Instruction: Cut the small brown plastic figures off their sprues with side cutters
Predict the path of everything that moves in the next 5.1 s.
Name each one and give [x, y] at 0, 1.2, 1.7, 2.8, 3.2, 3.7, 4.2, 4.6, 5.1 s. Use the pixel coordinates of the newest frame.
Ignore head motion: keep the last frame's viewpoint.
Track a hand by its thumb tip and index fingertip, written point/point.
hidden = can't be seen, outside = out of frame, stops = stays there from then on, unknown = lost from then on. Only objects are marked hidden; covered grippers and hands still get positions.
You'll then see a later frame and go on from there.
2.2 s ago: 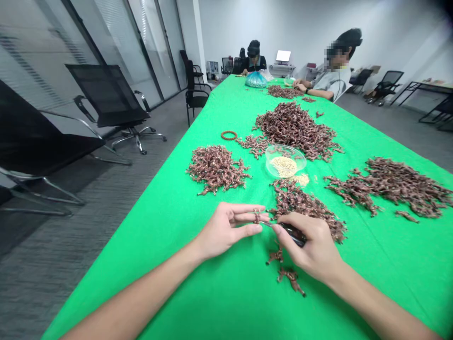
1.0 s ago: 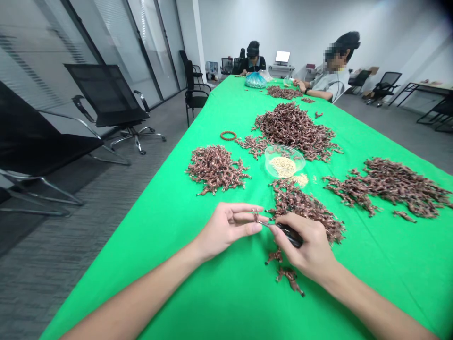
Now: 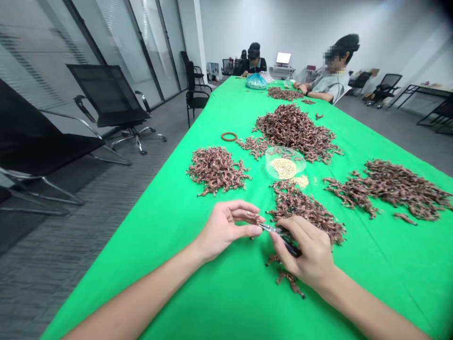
black-handled side cutters: [280, 236] [278, 237] [283, 237] [283, 229] [297, 254] [359, 203] [357, 187] [355, 187] [346, 189]
pile of brown plastic figures: [306, 209] [306, 209] [306, 209] [306, 209] [306, 209] [304, 218] [306, 219] [304, 220] [313, 223]
left hand: [265, 235]/[259, 214] [268, 241]/[260, 216] [265, 236]/[258, 213] [218, 132]/[213, 127] [255, 193]/[255, 188] [311, 208]/[303, 182] [309, 205]/[298, 193] [283, 195]/[273, 201] [309, 243]/[294, 210]
right hand: [275, 237]/[276, 227] [273, 238]/[279, 226] [276, 238]/[281, 225] [277, 227]/[279, 221] [293, 258]/[290, 231] [355, 203]/[343, 192] [352, 184]/[355, 173] [358, 183]/[348, 185] [354, 188]/[341, 188]

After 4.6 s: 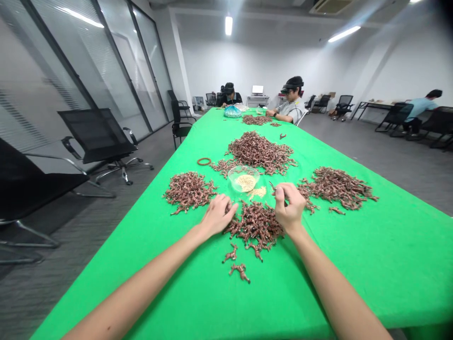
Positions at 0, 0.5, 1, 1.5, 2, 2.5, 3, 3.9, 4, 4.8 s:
black-handled side cutters: [277, 193] [270, 195] [271, 196] [266, 197] [265, 198] [262, 202] [238, 224] [235, 231] stops
small brown plastic figure: hidden hidden hidden [233, 213] [233, 214] [234, 215] [215, 222] [212, 228] [212, 229] [213, 225]
left hand: [238, 205]/[231, 212] [252, 239]/[243, 216] [241, 231]/[232, 208] [269, 238]/[250, 212] [250, 224]/[243, 210] [235, 220]/[235, 214] [222, 229]/[220, 217] [221, 235]/[215, 223] [220, 236]/[215, 223] [218, 234]/[219, 220]
right hand: [276, 190]/[275, 192] [272, 193]/[269, 195] [272, 194]/[268, 195] [265, 198]/[262, 196] [264, 199]/[261, 197] [261, 201]/[258, 199] [234, 223]/[235, 222] [232, 234]/[232, 225] stops

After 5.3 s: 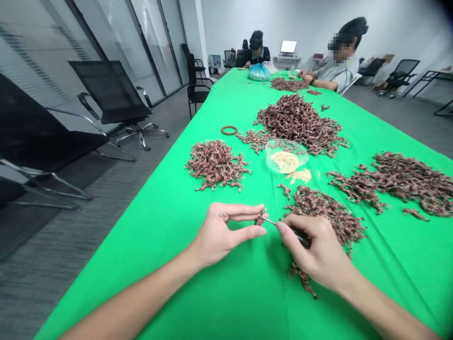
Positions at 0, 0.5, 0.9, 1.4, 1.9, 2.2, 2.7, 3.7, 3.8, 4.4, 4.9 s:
right hand: [277, 230]/[288, 245] [282, 230]/[287, 216] [279, 230]/[289, 217] [279, 231]/[290, 218] [282, 234]/[288, 223] [282, 232]/[284, 222] [282, 231]/[283, 226] [279, 231]/[284, 241] [279, 231]/[282, 239] [281, 230]/[281, 230] [279, 229]/[281, 238]

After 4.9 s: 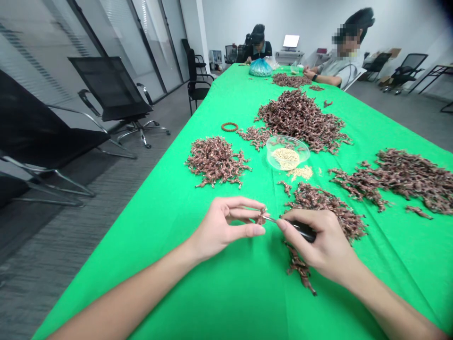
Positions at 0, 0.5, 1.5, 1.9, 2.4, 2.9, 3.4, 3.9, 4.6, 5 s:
left hand: [266, 235]/[265, 210] [268, 231]/[259, 198] [266, 223]/[265, 209] [265, 222]/[265, 210] [259, 219]/[272, 221] [266, 229]/[268, 217] [265, 226]/[266, 219] [266, 227]/[268, 218] [267, 228]/[262, 212] [265, 225]/[261, 210]
right hand: [279, 226]/[281, 234] [279, 226]/[281, 236] [280, 226]/[285, 213] [280, 227]/[286, 215] [280, 230]/[285, 218] [278, 230]/[279, 221] [277, 228]/[278, 222] stops

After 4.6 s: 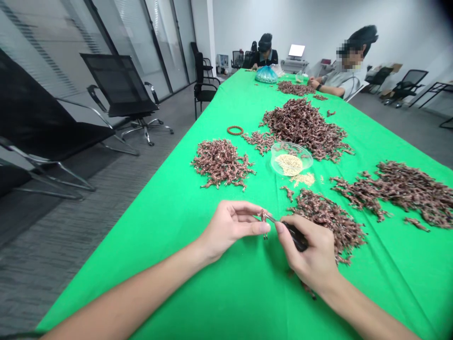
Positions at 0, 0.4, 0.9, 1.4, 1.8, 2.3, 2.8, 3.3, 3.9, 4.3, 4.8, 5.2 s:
black-handled side cutters: [289, 230] [289, 229] [289, 227] [288, 231] [288, 231] [300, 220] [341, 193] [334, 195] [332, 196] [327, 202] [293, 218] [288, 225]
small brown plastic figure: [264, 222] [262, 217] [249, 211] [248, 210] [244, 198] [225, 143] hidden hidden hidden hidden hidden hidden
small brown plastic figure: [288, 193] [288, 193] [288, 193] [288, 193] [288, 193] [288, 193] [288, 193] [285, 188] [280, 183] [263, 191] [249, 202] [253, 209]
left hand: [272, 230]/[267, 214] [270, 228]/[266, 212] [261, 221]/[263, 204] [259, 219]/[260, 202] [257, 207]/[250, 199] [233, 144]/[237, 131] [277, 208]/[277, 202] [298, 191]/[286, 187] [294, 186]/[287, 184] [275, 201]/[269, 197] [262, 208]/[261, 211] [263, 216]/[270, 222]
right hand: [278, 229]/[279, 228] [278, 228]/[278, 226] [280, 228]/[281, 224] [279, 231]/[278, 226] [280, 231]/[279, 227] [292, 220]/[292, 215] [347, 194]/[332, 200] [340, 194]/[328, 206] [335, 196]/[323, 203] [323, 201]/[315, 204] [286, 218]/[287, 217] [282, 226]/[286, 216]

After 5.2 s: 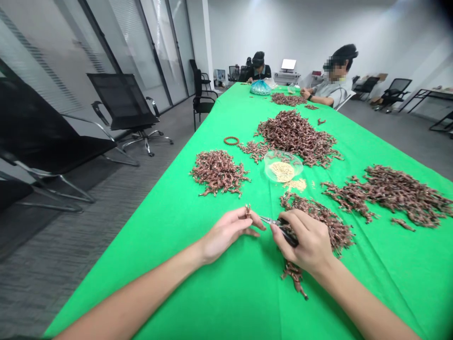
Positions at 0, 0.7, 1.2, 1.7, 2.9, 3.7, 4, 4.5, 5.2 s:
black-handled side cutters: [280, 228] [276, 230] [277, 235] stops
small brown plastic figure: [247, 213] [250, 220] [252, 222] [253, 224] [253, 225] [253, 226] [254, 226] [254, 221] [256, 223]
left hand: [256, 220]/[262, 225] [257, 225]/[260, 231] [260, 229]/[272, 233] [258, 232]/[268, 242] [260, 235]/[271, 243] [261, 236]/[273, 243] [262, 235]/[273, 246] [258, 235]/[259, 225] [259, 235]/[258, 225]
right hand: [274, 229]/[278, 219] [271, 235]/[276, 221] [272, 235]/[277, 224] [275, 235]/[279, 225] [273, 237]/[278, 225] [273, 238]/[277, 228] [273, 238]/[277, 228] [271, 235]/[273, 227] [272, 237]/[276, 225]

